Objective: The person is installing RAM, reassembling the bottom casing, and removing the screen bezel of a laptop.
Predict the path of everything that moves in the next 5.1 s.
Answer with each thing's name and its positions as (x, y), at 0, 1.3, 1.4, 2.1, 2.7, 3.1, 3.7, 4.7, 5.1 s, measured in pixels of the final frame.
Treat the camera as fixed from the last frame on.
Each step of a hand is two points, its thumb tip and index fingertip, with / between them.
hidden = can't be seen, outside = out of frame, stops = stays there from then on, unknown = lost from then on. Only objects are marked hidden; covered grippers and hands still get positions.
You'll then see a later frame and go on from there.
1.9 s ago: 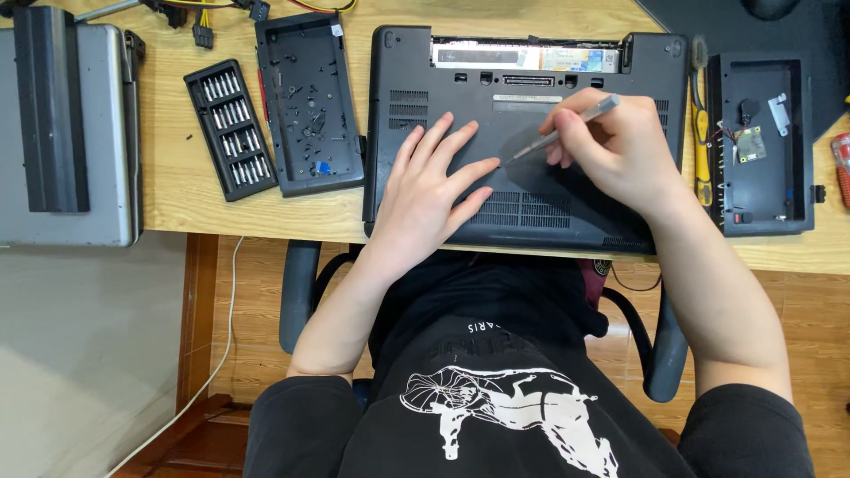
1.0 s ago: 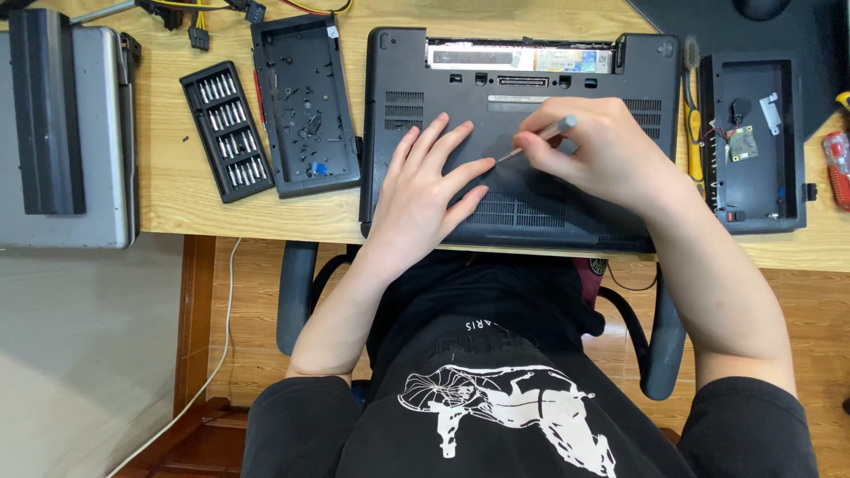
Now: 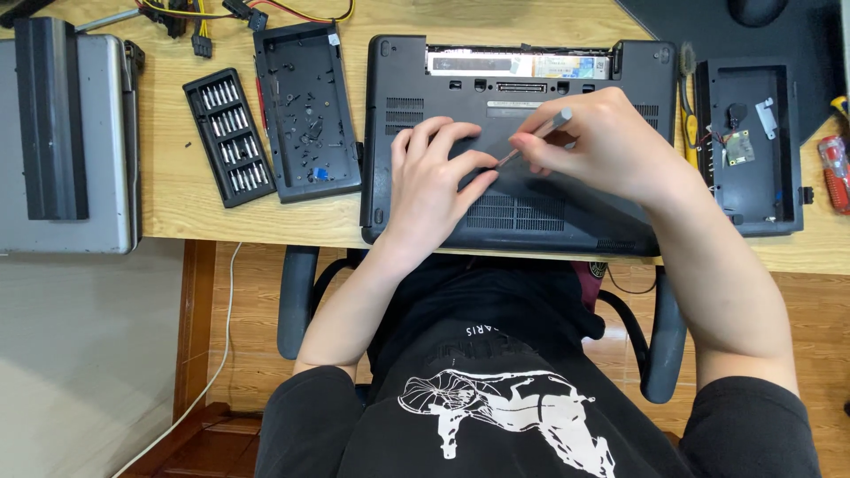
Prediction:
left hand: (490, 179)/(489, 165) (487, 189)/(483, 151) (487, 190)/(481, 158) (487, 189)/(482, 159) (494, 172)/(489, 163) (493, 189)/(486, 139) (502, 178)/(492, 144) (503, 165)/(498, 154) (511, 167)/(511, 149)
right hand: (518, 144)/(520, 139) (519, 157)/(531, 141) (522, 161)/(516, 138) (529, 161)/(514, 143) (518, 163)/(508, 144) (507, 155)/(529, 126) (524, 153)/(530, 134) (501, 157)/(535, 137) (509, 167)/(533, 145)

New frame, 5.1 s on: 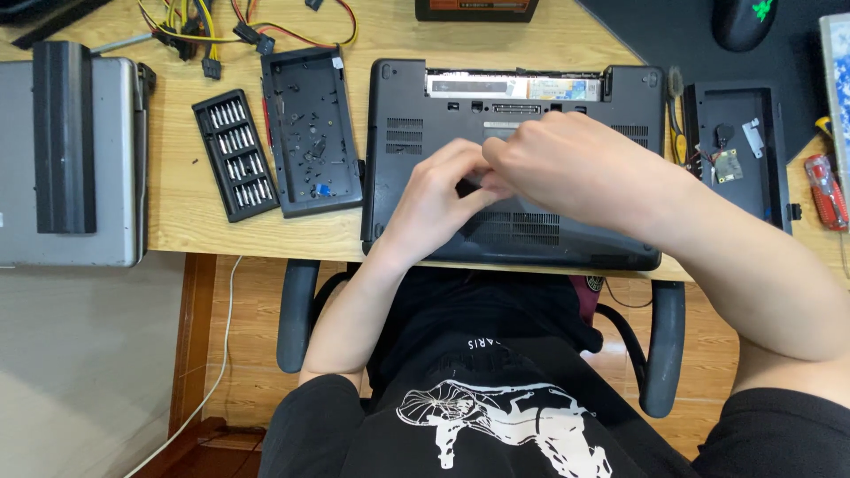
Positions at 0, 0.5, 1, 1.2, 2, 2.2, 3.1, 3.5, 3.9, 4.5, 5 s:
silver precision screwdriver: hidden hidden hidden hidden (551, 183) (552, 173) (629, 100) (628, 96) (667, 54) (663, 46) (655, 56)
left hand: (502, 188)/(502, 171) (498, 183)/(503, 171) (503, 186)/(505, 170) (500, 186)/(511, 175) (428, 160)/(415, 128) (431, 153)/(415, 124) (513, 213)/(521, 157) (452, 148)/(454, 101) (430, 116)/(414, 54) (445, 144)/(433, 88) (498, 193)/(493, 130)
right hand: (500, 188)/(523, 167) (514, 176)/(515, 160) (512, 185)/(526, 164) (516, 185)/(523, 163) (564, 191)/(555, 168) (561, 183)/(556, 169) (588, 163)/(611, 106) (587, 156)/(611, 114) (610, 111)/(646, 69) (608, 107)/(640, 66) (612, 111)/(634, 73)

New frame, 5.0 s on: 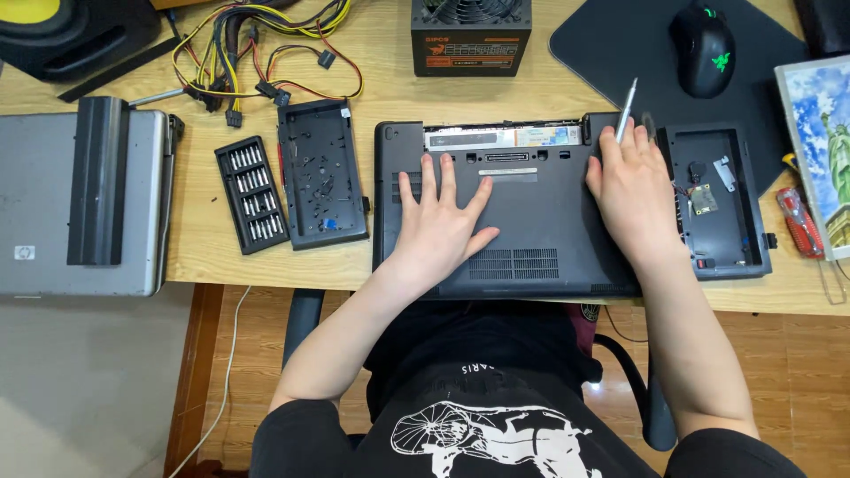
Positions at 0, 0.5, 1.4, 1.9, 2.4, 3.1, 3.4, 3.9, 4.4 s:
silver precision screwdriver: (624, 117) (590, 148) (544, 194) (560, 214) (548, 225) (545, 230) (539, 238) (515, 238) (518, 239)
tiny black screw: hidden hidden hidden hidden hidden hidden (394, 179) (454, 215) (459, 217)
left hand: (495, 233)/(488, 178) (491, 233)/(485, 177) (311, 196)/(293, 177) (286, 168)/(282, 151) (292, 146)/(291, 139) (309, 140)/(303, 138) (386, 179)/(400, 180) (438, 209)/(451, 221) (446, 212)/(457, 216)
right hand: (592, 162)/(609, 131) (564, 199)/(577, 158) (563, 214)/(549, 200) (573, 219)/(570, 217) (560, 220)/(555, 222) (558, 224)/(553, 228) (552, 233)/(551, 230) (522, 247)/(528, 236) (524, 250)/(526, 242)

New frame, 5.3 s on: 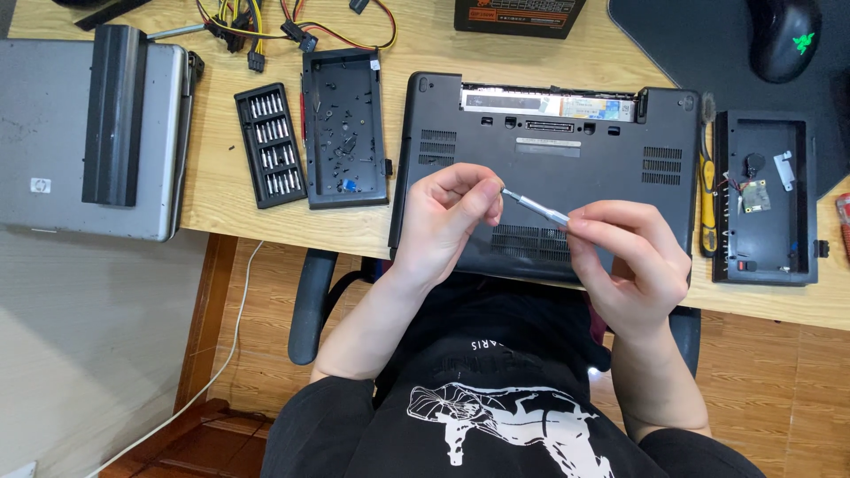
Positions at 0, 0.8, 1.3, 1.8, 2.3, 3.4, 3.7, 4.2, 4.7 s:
silver precision screwdriver: (562, 219) (564, 218) (563, 218) (570, 193) (516, 101) (489, 77) (487, 73) (483, 75) (491, 67)
tiny black screw: (502, 190) (504, 189) (503, 189) (510, 172) (454, 102) (439, 83) (436, 77) (435, 80) hidden
left hand: (489, 188)/(499, 184) (491, 189)/(503, 187) (486, 190)/(506, 182) (458, 173)/(466, 158) (460, 168)/(446, 125) (459, 162)/(446, 121) (458, 161)/(443, 121) (441, 126)/(438, 100) (436, 101)/(438, 80)
right hand: (565, 229)/(578, 222) (571, 226)/(584, 216) (571, 228)/(584, 218) (576, 203)/(586, 188) (521, 110)/(511, 92) (492, 77)/(486, 69) (490, 74)/(482, 64) (487, 79)/(478, 70) (494, 70)/(487, 61)

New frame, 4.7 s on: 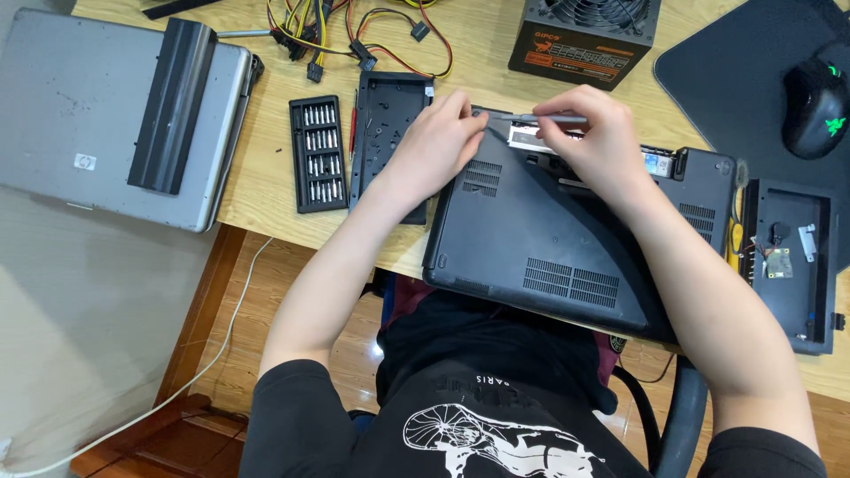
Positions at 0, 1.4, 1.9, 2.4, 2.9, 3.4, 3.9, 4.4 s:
silver precision screwdriver: (539, 118) (527, 116) (526, 112) (525, 109) (504, 99) (491, 105) (497, 92) (494, 94)
left hand: (481, 140)/(485, 121) (485, 161)/(480, 124) (486, 162)/(482, 124) (485, 163)/(481, 123) (482, 163)/(480, 123) (480, 163)/(479, 125) (482, 125)/(484, 99) (475, 118)/(484, 106)
right hand: (542, 122)/(537, 113) (531, 123)/(524, 110) (528, 121)/(521, 109) (530, 116)/(523, 103) (509, 101)/(501, 91) (502, 95)/(503, 89) (509, 90)/(517, 85) (504, 93)/(494, 87)

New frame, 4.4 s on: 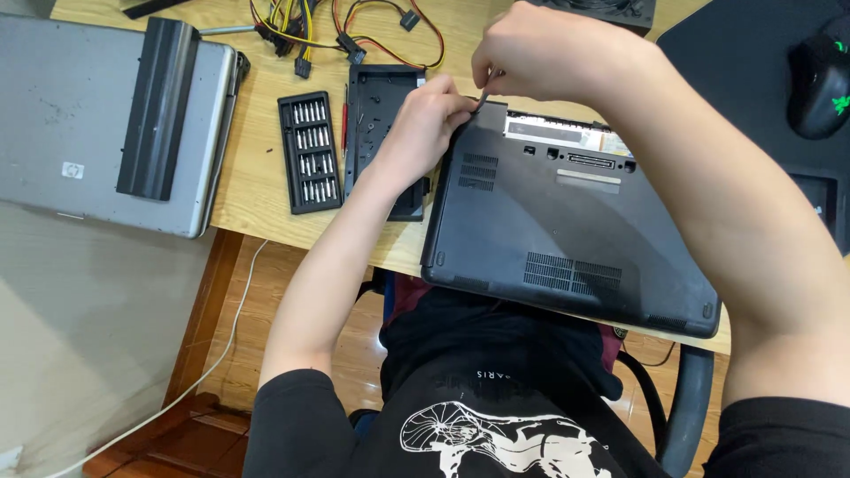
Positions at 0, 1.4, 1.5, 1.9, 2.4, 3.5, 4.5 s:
left hand: (467, 116)/(476, 104) (471, 136)/(466, 119) (470, 134)/(465, 118) (484, 109)/(475, 92) (485, 108)/(485, 94) (481, 97)/(473, 74) (493, 98)/(485, 76)
right hand: (496, 90)/(486, 83) (478, 90)/(501, 69) (478, 91)/(497, 73) (492, 88)/(508, 73) (493, 91)/(511, 72) (472, 87)/(491, 70) (478, 82)/(509, 69)

